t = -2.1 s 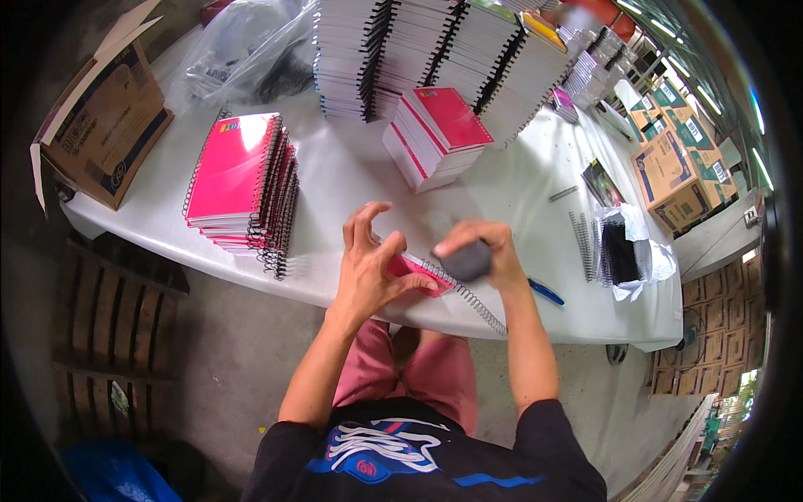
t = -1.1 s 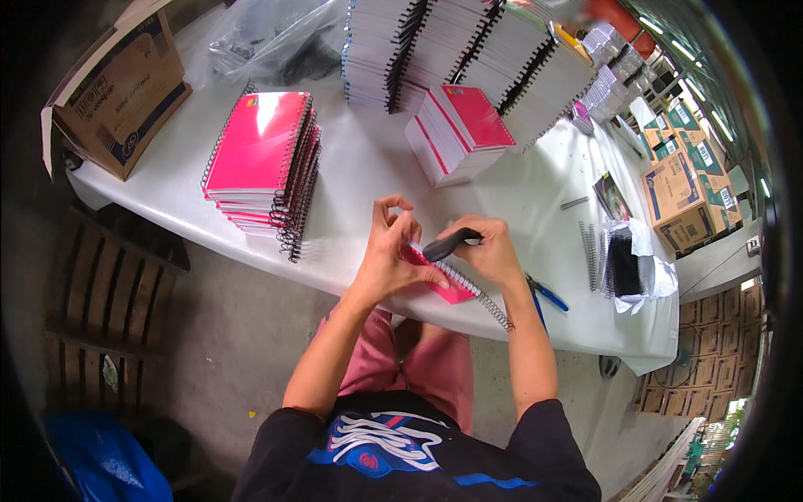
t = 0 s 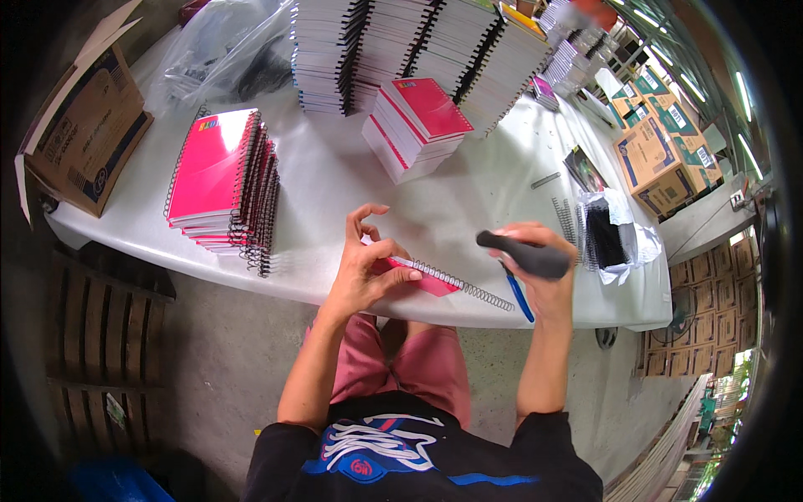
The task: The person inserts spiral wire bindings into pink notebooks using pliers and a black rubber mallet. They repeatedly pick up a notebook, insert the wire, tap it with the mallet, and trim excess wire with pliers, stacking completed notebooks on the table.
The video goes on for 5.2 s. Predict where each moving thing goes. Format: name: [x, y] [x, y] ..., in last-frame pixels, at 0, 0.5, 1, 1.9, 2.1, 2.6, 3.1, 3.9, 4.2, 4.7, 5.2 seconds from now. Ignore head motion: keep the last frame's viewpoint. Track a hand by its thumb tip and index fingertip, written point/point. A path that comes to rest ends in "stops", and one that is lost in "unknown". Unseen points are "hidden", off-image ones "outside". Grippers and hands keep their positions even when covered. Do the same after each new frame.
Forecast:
pink notebook: [424, 277] [397, 263] [411, 271] [399, 256] [409, 262] [418, 286] [414, 285] [421, 274] [423, 246] [403, 250] [402, 226]
black rubber mallet pad: [527, 255] [454, 282] [426, 253] [450, 222] [450, 222] [444, 240] [431, 264] [482, 220] stops
blue-handled pliers: [516, 289] [516, 289] [516, 289] [516, 289] [516, 289] [516, 289] [516, 289] [516, 289] [528, 285] [459, 290] [487, 269]
black spiral wire: [454, 282] [474, 316] [448, 289] [410, 257] [484, 265] [439, 289] [437, 290] [437, 262] [436, 236] [433, 229] [412, 205]
left hand: [420, 280]/[405, 258] [421, 283]/[376, 236] [423, 281]/[377, 233] [414, 263]/[380, 246] [412, 265]/[380, 242] [430, 295]/[378, 244] [428, 295]/[376, 244] [399, 254]/[378, 231] [407, 252]/[364, 205] [405, 255]/[344, 217] [367, 227]/[328, 199]
right hand: [503, 252]/[502, 232] [438, 273]/[430, 264] [428, 255]/[418, 244] [401, 262]/[410, 249] [390, 258]/[408, 258] [459, 258]/[434, 222] [432, 263]/[423, 243] [511, 273]/[530, 241] [516, 295]/[526, 274] [429, 309]/[434, 273] [481, 286]/[489, 263]

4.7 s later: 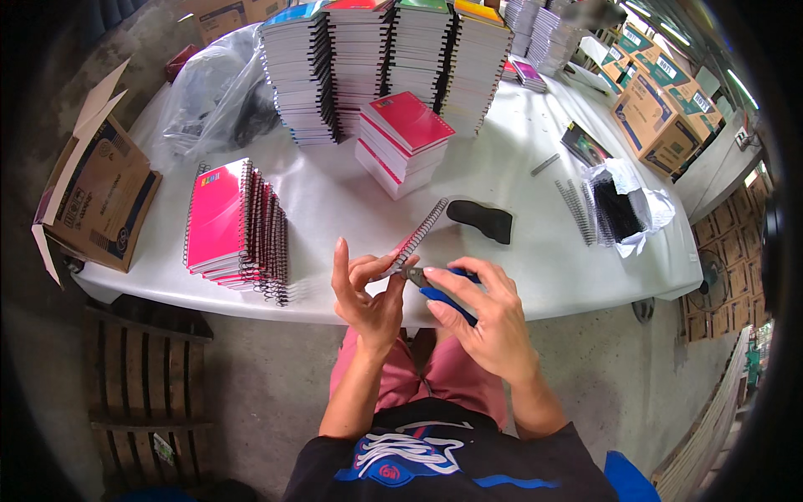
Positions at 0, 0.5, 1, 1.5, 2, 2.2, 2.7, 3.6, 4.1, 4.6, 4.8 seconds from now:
pink notebook: [399, 259] [397, 236] [287, 227] [220, 208] [214, 209] stops
pink notebook: [412, 122] [412, 122] [412, 122] [412, 122] [415, 112] [414, 107] [421, 256] [423, 256] [416, 265] [422, 266] [429, 262]
blue-handled pliers: [439, 287] [491, 262] [543, 262] stops
black spiral wire: [418, 235] [398, 216] [230, 222] [183, 216] [180, 214] [180, 214] hidden hidden hidden hidden hidden
black spiral wire: [545, 164] [545, 164] [545, 164] [545, 164] [545, 164] [545, 164] [545, 164] [503, 246] [475, 271] [483, 275] [498, 276]
left hand: [408, 262]/[340, 238] [368, 242]/[328, 223] [259, 282]/[210, 279] [206, 241]/[191, 228] [240, 301]/[203, 286] [361, 273]/[324, 250] [452, 266]/[427, 244] [457, 259]/[428, 250] [459, 270]/[423, 256] [452, 276]/[419, 254] [460, 273]/[419, 254]
right hand: [433, 309]/[434, 275] [492, 279]/[497, 255] [346, 181]/[360, 122] [230, 173]/[236, 146] [424, 127]/[449, 114] [429, 123]/[449, 107] [516, 184]/[519, 165] [494, 250]/[490, 238] [477, 270]/[464, 260] [475, 259]/[465, 240] [490, 221]/[480, 202]

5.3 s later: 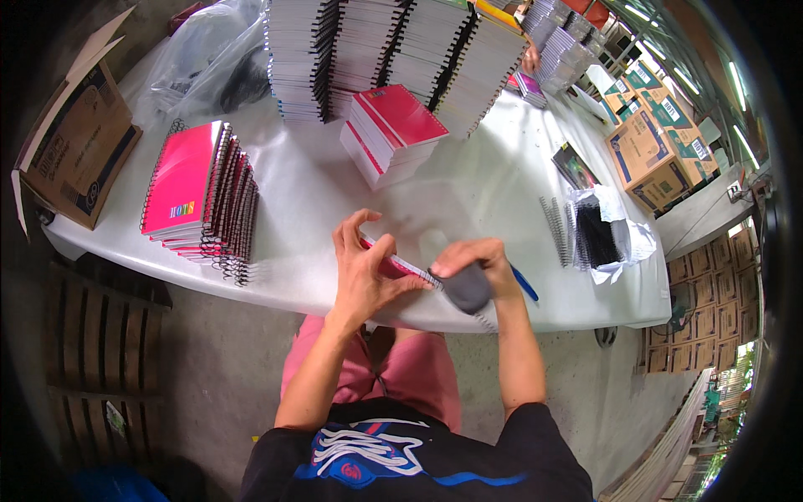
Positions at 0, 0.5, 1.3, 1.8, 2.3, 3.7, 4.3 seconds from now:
pink notebook: [397, 266] [396, 264] [406, 267] [406, 251] [388, 246] [180, 149] [182, 173]
black rubber mallet pad: [465, 287] [421, 248] [392, 249] [472, 208] stops
blue-handled pliers: [522, 281] [522, 281] [522, 281] [501, 277] [438, 284] [517, 279] [517, 279]
black spiral wire: [452, 297] [442, 285] [416, 268] [413, 236] [407, 234] [165, 145] [212, 171]
left hand: [428, 284]/[387, 261] [419, 280]/[378, 245] [416, 285]/[363, 230] [388, 244]/[351, 206] [395, 249]/[335, 201] [150, 242]/[105, 217] [177, 224]/[147, 197]
right hand: [451, 268]/[444, 257] [438, 249]/[428, 237] [406, 243]/[390, 230] [488, 290]/[512, 267] [417, 305]/[425, 266] [271, 81]/[271, 51] [188, 99]/[163, 77]

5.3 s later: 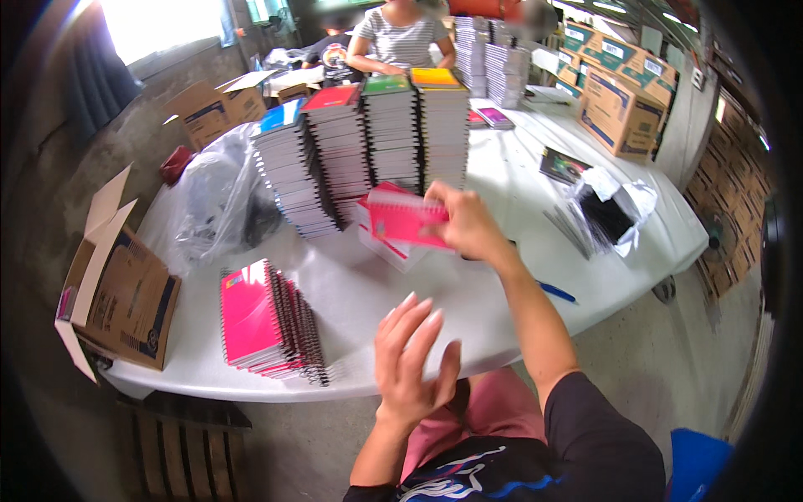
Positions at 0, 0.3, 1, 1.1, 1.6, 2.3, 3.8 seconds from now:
pink notebook: [408, 220] [451, 306] [447, 316] [445, 319] [444, 319] [447, 315] [435, 319]
black rubber mallet pad: [490, 252] [490, 252] [490, 252] [490, 252] [490, 252] [490, 252] [480, 312]
black spiral wire: [566, 233] [566, 233] [554, 231] [540, 249] [506, 298] [501, 303] [501, 320]
left hand: [450, 343]/[426, 313] [455, 308]/[448, 289] [477, 315]/[449, 310] [477, 318]/[448, 312] [478, 316]/[449, 313] [479, 319]/[450, 309] [464, 328]/[425, 316]
right hand: [424, 231]/[435, 207] [492, 307]/[484, 270] [554, 224]/[542, 208] [530, 258]/[519, 247] [494, 310]/[489, 297] [494, 312]/[484, 293] [474, 304]/[462, 296]

